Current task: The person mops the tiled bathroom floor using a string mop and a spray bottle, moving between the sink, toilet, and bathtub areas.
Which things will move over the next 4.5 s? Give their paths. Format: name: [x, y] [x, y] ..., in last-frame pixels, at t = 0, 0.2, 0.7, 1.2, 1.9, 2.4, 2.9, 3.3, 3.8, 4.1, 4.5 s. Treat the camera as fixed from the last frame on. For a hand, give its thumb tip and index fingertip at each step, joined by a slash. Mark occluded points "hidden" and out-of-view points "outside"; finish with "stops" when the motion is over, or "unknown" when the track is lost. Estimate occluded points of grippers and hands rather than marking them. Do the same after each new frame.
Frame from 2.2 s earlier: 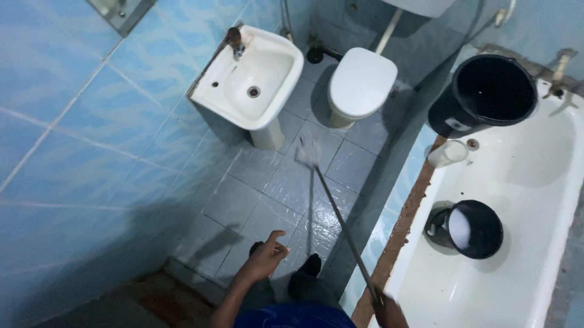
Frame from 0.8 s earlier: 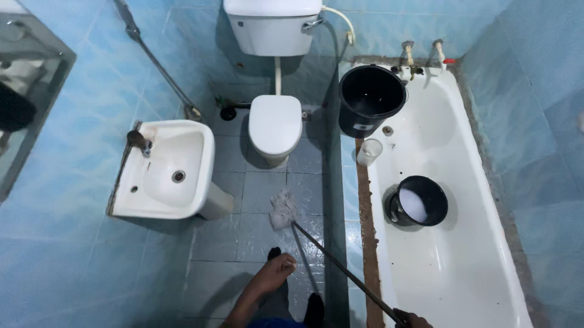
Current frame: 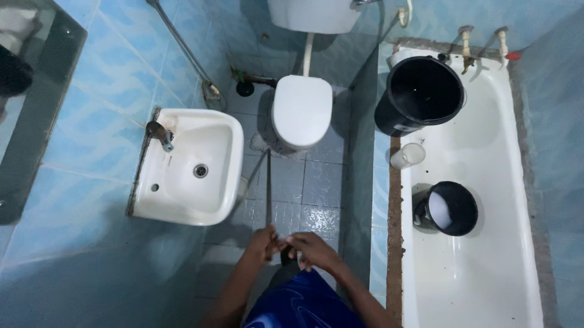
string mop with dark handle: [269, 196] [277, 185] [317, 131] [348, 205] [294, 162] [355, 221] [331, 197] [324, 216] [313, 252] [279, 217] [281, 287]
left hand: [274, 222]/[277, 232] [274, 232]/[278, 240] [326, 158]/[328, 165] [366, 235]/[366, 238] [287, 238]/[292, 240] [298, 239]/[303, 241] [298, 240]/[303, 243] [292, 239]/[297, 242] [241, 246]/[249, 249] [223, 250]/[229, 254] [209, 257]/[214, 262]
right hand: [292, 240]/[291, 246] [344, 239]/[341, 238] [360, 183]/[358, 181] [398, 270]/[396, 258] [314, 190]/[315, 191] [405, 278]/[406, 265] [363, 241]/[364, 238] [368, 266]/[367, 260] [335, 313]/[339, 311] [283, 267]/[288, 263] outside

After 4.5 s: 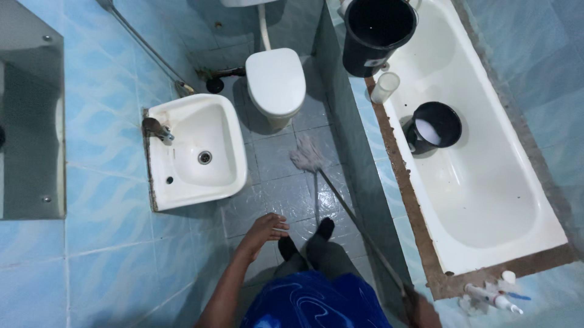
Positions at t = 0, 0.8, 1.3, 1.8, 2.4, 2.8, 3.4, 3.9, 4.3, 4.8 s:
string mop with dark handle: [351, 217] [385, 186] [414, 229] [388, 136] [436, 230] [464, 203] [410, 133] [429, 174] [445, 236] [433, 217]
left hand: [279, 217]/[285, 221] [361, 220]/[363, 224] [352, 209]/[353, 215] [368, 156]/[367, 164] [407, 166]/[402, 173] [468, 192]/[472, 194] [395, 95]/[411, 89] [422, 164]/[430, 162] [435, 211]/[440, 218] [427, 179]/[411, 186]
right hand: [403, 288]/[404, 280] [411, 240]/[411, 238] [453, 293]/[452, 291] [404, 184]/[405, 183] [472, 306]/[471, 313] [438, 197]/[435, 199] [362, 114]/[374, 102] [400, 159]/[395, 152] [423, 212]/[408, 202] [392, 177]/[386, 184]

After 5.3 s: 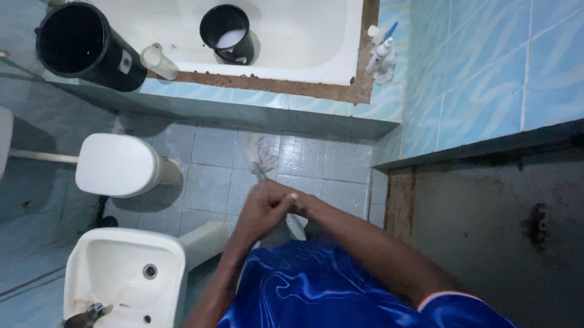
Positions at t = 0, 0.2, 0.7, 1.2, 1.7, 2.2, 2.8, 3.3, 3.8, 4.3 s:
string mop with dark handle: [261, 175] [297, 180] [368, 180] [334, 167] [286, 179] [365, 184] [292, 160] [206, 169] [304, 157] [287, 155]
left hand: [292, 194]/[291, 201] [336, 209]/[329, 216] [375, 227]/[359, 232] [316, 201]/[312, 213] [322, 216]/[313, 223] [420, 240]/[415, 234] [271, 166]/[267, 179] [246, 175]/[247, 176] [391, 170]/[385, 171] [259, 133]/[256, 160]
right hand: [259, 198]/[264, 198] [296, 208]/[296, 204] [349, 218]/[355, 211] [297, 189]/[303, 198] [285, 207]/[285, 203] [370, 212]/[373, 211] [266, 175]/[266, 175] [238, 185]/[239, 186] [337, 167]/[337, 158] [267, 152]/[277, 160]

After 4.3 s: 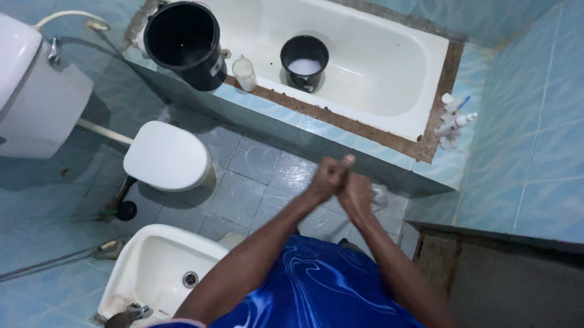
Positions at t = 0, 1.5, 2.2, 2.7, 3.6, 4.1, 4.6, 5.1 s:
string mop with dark handle: [362, 186] [369, 204] [310, 178] [324, 135] [355, 164] [325, 182] [327, 176] [358, 140]
left hand: [351, 162]/[337, 185] [341, 199]/[337, 207] [317, 192]/[305, 164] [334, 133]/[330, 136] [365, 141]/[365, 146] [331, 184]/[328, 179] [333, 175]/[328, 176] [371, 139]/[359, 144]
right hand: [337, 176]/[343, 184] [331, 207]/[331, 203] [317, 165]/[317, 174] [311, 122]/[324, 114] [365, 139]/[375, 131] [328, 190]/[328, 179] [333, 189]/[333, 173] [415, 167]/[425, 156]

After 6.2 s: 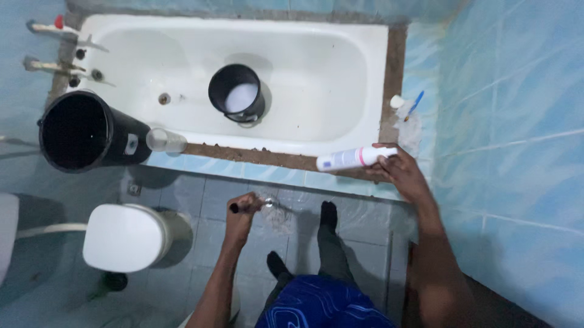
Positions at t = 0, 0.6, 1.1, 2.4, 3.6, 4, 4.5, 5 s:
string mop with dark handle: [258, 205] [219, 308] outside outside outside outside outside outside
white and pink spray bottle: [354, 159] outside outside outside outside outside outside outside
left hand: [260, 201]/[248, 212] [213, 304]/[207, 319] outside outside outside outside outside outside
right hand: [382, 158]/[378, 148] outside outside outside outside outside outside outside

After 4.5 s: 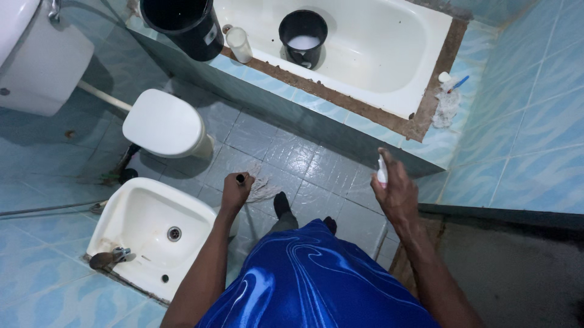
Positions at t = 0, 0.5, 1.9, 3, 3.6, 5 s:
string mop with dark handle: [247, 183] [241, 182] [227, 169] [234, 155] [229, 168] [279, 84]
white and pink spray bottle: [381, 174] [454, 205] [339, 167] [449, 220] [320, 148] [376, 72]
left hand: [252, 177]/[242, 188] [245, 175]/[237, 186] [203, 165]/[204, 172] [229, 142]/[219, 155] [220, 164]/[216, 175] [282, 78]/[273, 86]
right hand: [373, 177]/[384, 148] [437, 205]/[456, 178] [328, 169]/[338, 139] [437, 219]/[464, 200] [312, 153]/[317, 124] [369, 77]/[381, 59]

